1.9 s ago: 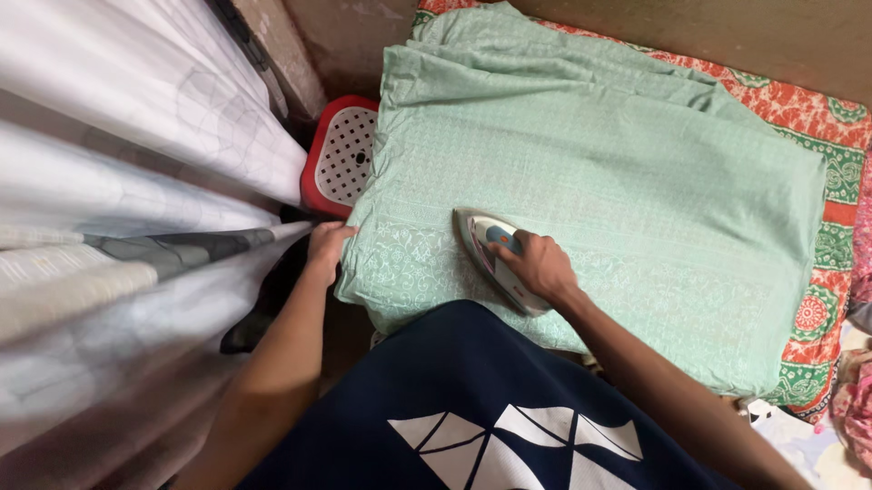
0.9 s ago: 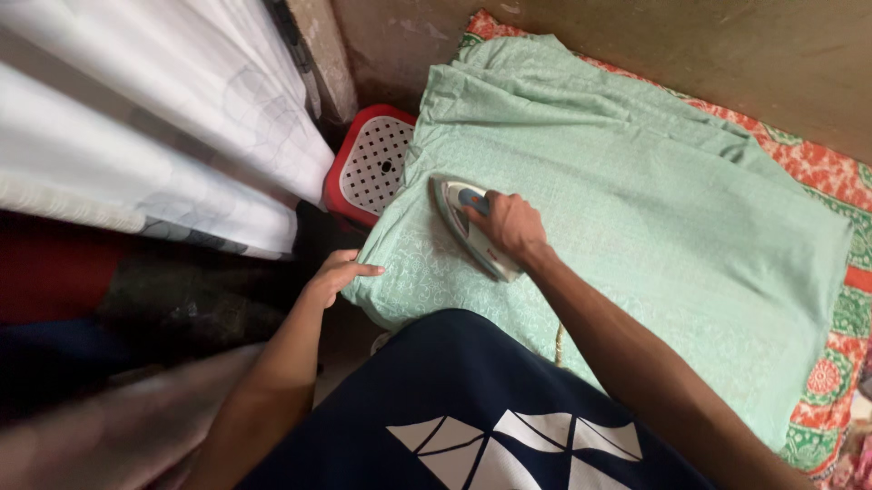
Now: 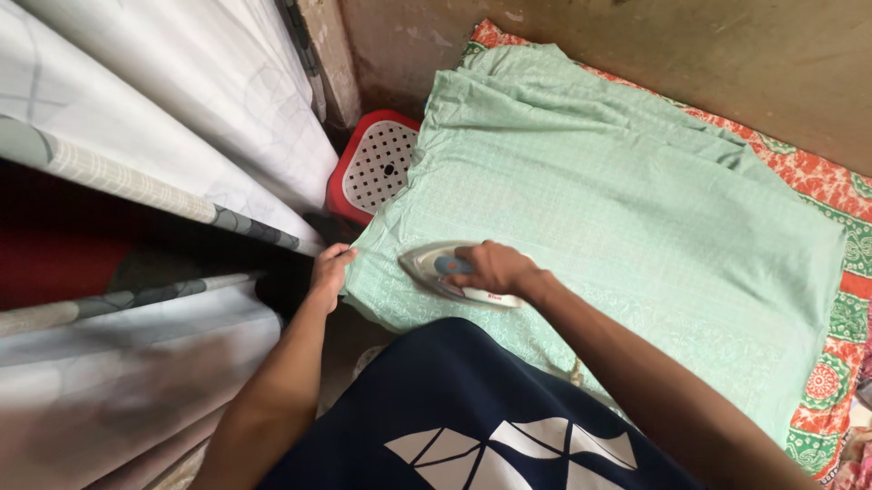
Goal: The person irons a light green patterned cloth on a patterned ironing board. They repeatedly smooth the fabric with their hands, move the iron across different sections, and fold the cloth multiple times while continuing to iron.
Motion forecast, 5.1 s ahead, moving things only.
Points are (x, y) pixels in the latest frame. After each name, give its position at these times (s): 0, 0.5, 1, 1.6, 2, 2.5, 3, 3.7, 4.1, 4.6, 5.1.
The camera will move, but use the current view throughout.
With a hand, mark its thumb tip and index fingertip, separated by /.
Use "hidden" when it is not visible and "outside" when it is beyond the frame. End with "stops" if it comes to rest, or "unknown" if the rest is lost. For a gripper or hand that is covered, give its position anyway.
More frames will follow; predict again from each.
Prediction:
white and blue clothes iron: (459, 274) (497, 266) (568, 266) (508, 309) (469, 274) (572, 334) (729, 362) (685, 367) (602, 339) (528, 296) (496, 281)
light green patterned cloth: (599, 231) (611, 238) (609, 246) (615, 243) (620, 244) (614, 238) (629, 259) (625, 250) (612, 236) (615, 244) (618, 218)
left hand: (356, 250)/(357, 255) (361, 257)/(355, 257) (362, 250)/(357, 251) (355, 244)/(350, 244) (354, 242)/(351, 243) (352, 247)/(348, 246) (395, 255)/(381, 232) (418, 275)/(391, 248) (404, 296)/(367, 301) (407, 290)/(355, 273) (400, 273)/(389, 268)
right hand: (445, 283)/(454, 263) (492, 251)/(504, 245) (570, 246)/(579, 246) (502, 316)/(512, 297) (457, 261)/(478, 251) (572, 328)/(585, 317) (755, 339)/(755, 359) (687, 357)/(686, 347) (597, 340)/(600, 323) (519, 286)/(531, 274) (494, 284)/(497, 263)

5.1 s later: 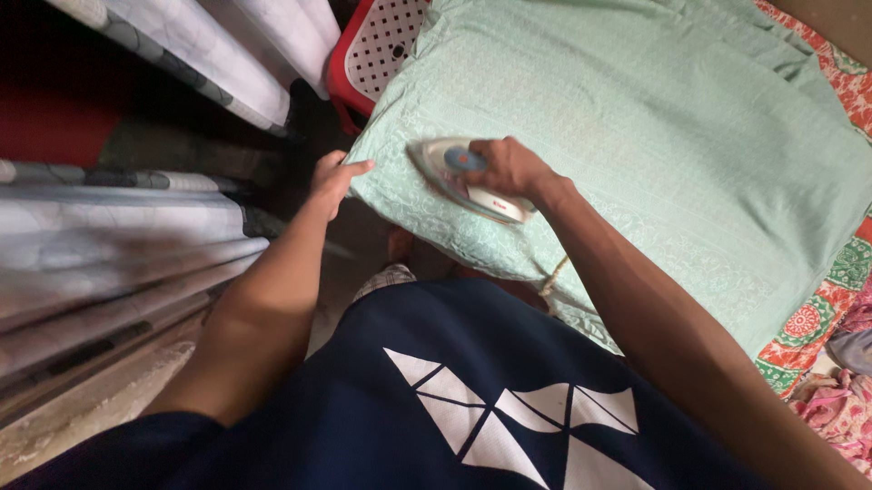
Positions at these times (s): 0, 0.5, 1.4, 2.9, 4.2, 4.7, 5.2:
white and blue clothes iron: (467, 178) (452, 125) (418, 170) (631, 304) outside outside outside
light green patterned cloth: (620, 129) (610, 132) (594, 136) (625, 182) (600, 136) (591, 146) (584, 159)
left hand: (370, 167)/(361, 163) (353, 153)/(343, 149) (333, 144)/(331, 147) (385, 148)/(372, 115) (688, 179)/(703, 155) (597, 204)/(607, 158) (541, 251)/(544, 214)
right hand: (463, 179)/(471, 160) (456, 110)/(478, 109) (434, 189)/(444, 170) (618, 313)/(621, 301) (835, 359)/(867, 354) (866, 316)/outside (810, 318)/(843, 319)

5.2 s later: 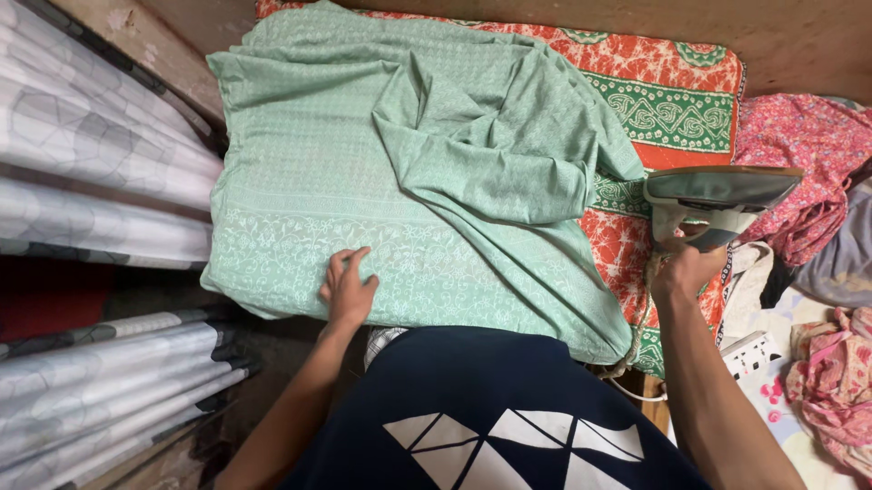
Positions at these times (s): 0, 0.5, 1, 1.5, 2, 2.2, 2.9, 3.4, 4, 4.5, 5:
white and blue clothes iron: (711, 204) (635, 210) stops
light green patterned cloth: (416, 184) (416, 184) (421, 194) (411, 189) (412, 192) (400, 189) (398, 192) (397, 179) (391, 172) (393, 160) (391, 166)
left hand: (377, 282)/(366, 250) (290, 282)/(272, 261) (234, 258)/(209, 248) (222, 243)/(221, 242) (202, 233)/(203, 231) (202, 236)/(206, 241) (156, 192)/(163, 190) (169, 148)/(172, 147) (167, 131)/(166, 132) (182, 110)/(178, 109) (225, 212)/(177, 208)
right hand: (668, 239)/(696, 227) (569, 261)/(605, 241) (612, 268)/(623, 253) (663, 258)/(674, 265) (646, 260)/(648, 264) (615, 266)/(617, 262) (654, 249)/(653, 243) (655, 181)/(669, 171) (652, 176)/(666, 173) (611, 144)/(623, 138) (549, 247)/(574, 225)

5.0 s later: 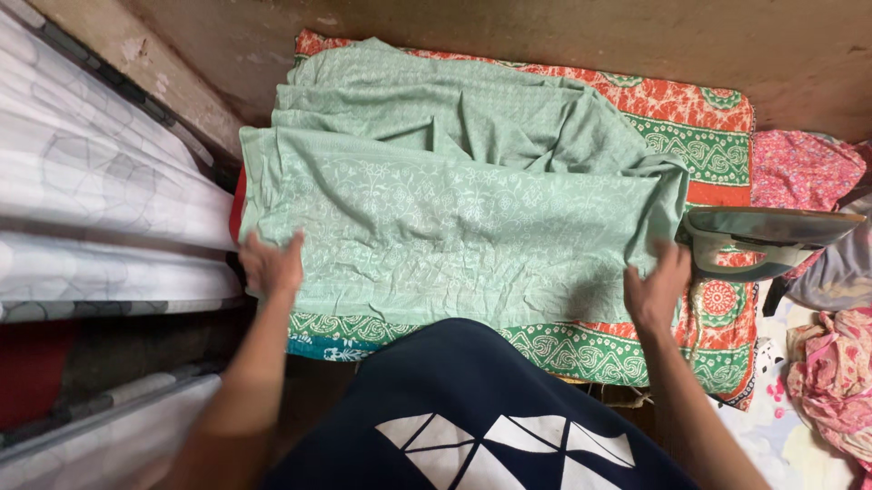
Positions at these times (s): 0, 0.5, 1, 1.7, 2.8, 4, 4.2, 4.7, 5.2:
light green patterned cloth: (466, 191) (480, 196) (473, 207) (473, 210) (487, 199) (473, 181) (475, 185) (489, 193) (488, 202)
left hand: (300, 234)/(244, 230) (282, 279)/(255, 274) (259, 299)/(247, 289) (259, 278)/(245, 267) (382, 197)/(379, 162) (386, 219)/(391, 180) (389, 226)/(370, 187) (297, 290)/(247, 286) (305, 300)/(254, 286)
right hand: (633, 270)/(658, 250) (672, 314)/(684, 336) (706, 363)/(713, 374) (684, 320)/(689, 320) (696, 106)/(712, 93) (614, 123)/(632, 78) (646, 220)/(681, 205) (671, 322)/(676, 325) (700, 358)/(710, 370)

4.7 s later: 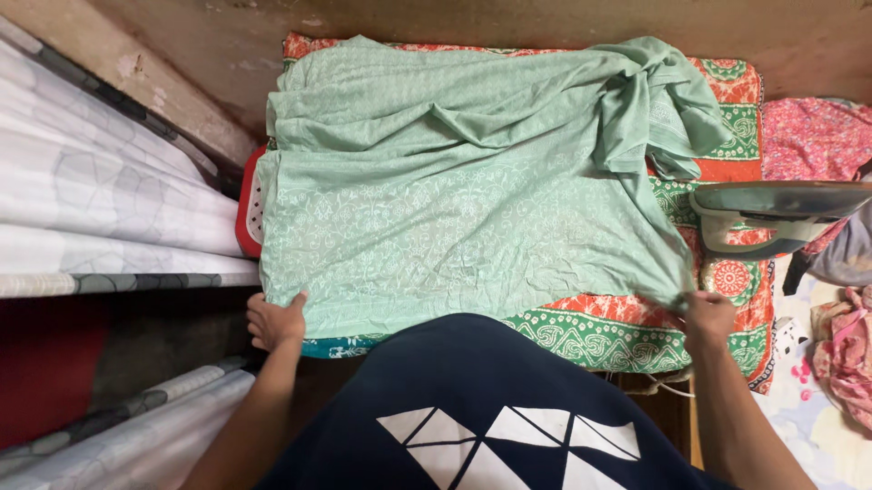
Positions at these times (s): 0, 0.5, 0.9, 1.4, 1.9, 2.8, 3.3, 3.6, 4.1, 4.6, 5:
light green patterned cloth: (484, 180) (484, 189) (471, 188) (463, 199) (436, 194) (434, 184) (420, 179) (423, 181) (423, 181) (453, 188) (460, 186)
left hand: (307, 296)/(259, 298) (315, 305)/(265, 297) (332, 316)/(299, 296) (326, 280)/(305, 263) (227, 214)/(229, 216) (231, 137)/(236, 140) (177, 51)/(172, 33) (186, 69)/(151, 42) (297, 320)/(276, 281) (268, 322)/(253, 323) (254, 331)/(245, 334)
right hand: (685, 290)/(690, 292) (719, 323)/(731, 335) (675, 298)/(682, 288) (545, 311)/(540, 291) (526, 321)/(525, 307) (423, 293)/(422, 284) (425, 290)/(424, 284) (422, 285)/(423, 282) (538, 325)/(563, 297) (616, 319)/(633, 321) (589, 203)/(590, 193)

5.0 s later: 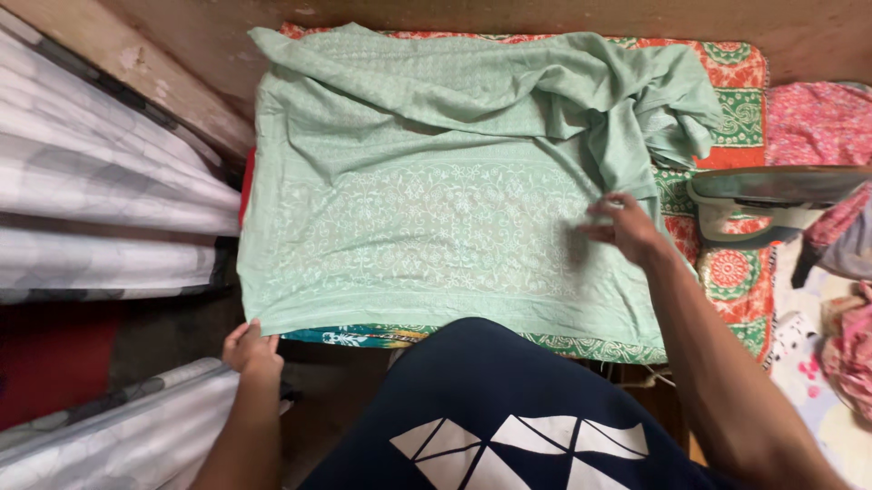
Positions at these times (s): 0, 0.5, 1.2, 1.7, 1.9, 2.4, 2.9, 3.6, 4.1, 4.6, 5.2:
light green patterned cloth: (470, 184) (481, 178) (482, 186) (481, 193) (477, 190) (477, 190) (477, 190) (483, 189) stops
left hand: (259, 320)/(249, 323) (258, 318)/(243, 316) (414, 332)/(384, 291) (365, 331)/(363, 327) (369, 330)/(362, 321) (383, 283)/(350, 255) (316, 316)/(286, 291) (267, 317)/(268, 319) (272, 309)/(269, 321) (279, 291)/(258, 279) (269, 258)/(237, 233)
right hand: (602, 208)/(605, 197) (656, 94)/(691, 65) (665, 293)/(688, 280) (690, 334)/(704, 320) (676, 321)/(691, 300) (635, 285)/(674, 257) (640, 313)/(661, 280) (680, 333)/(677, 340) (718, 337)/(714, 337) (636, 299)/(669, 286) (624, 251)/(652, 226)

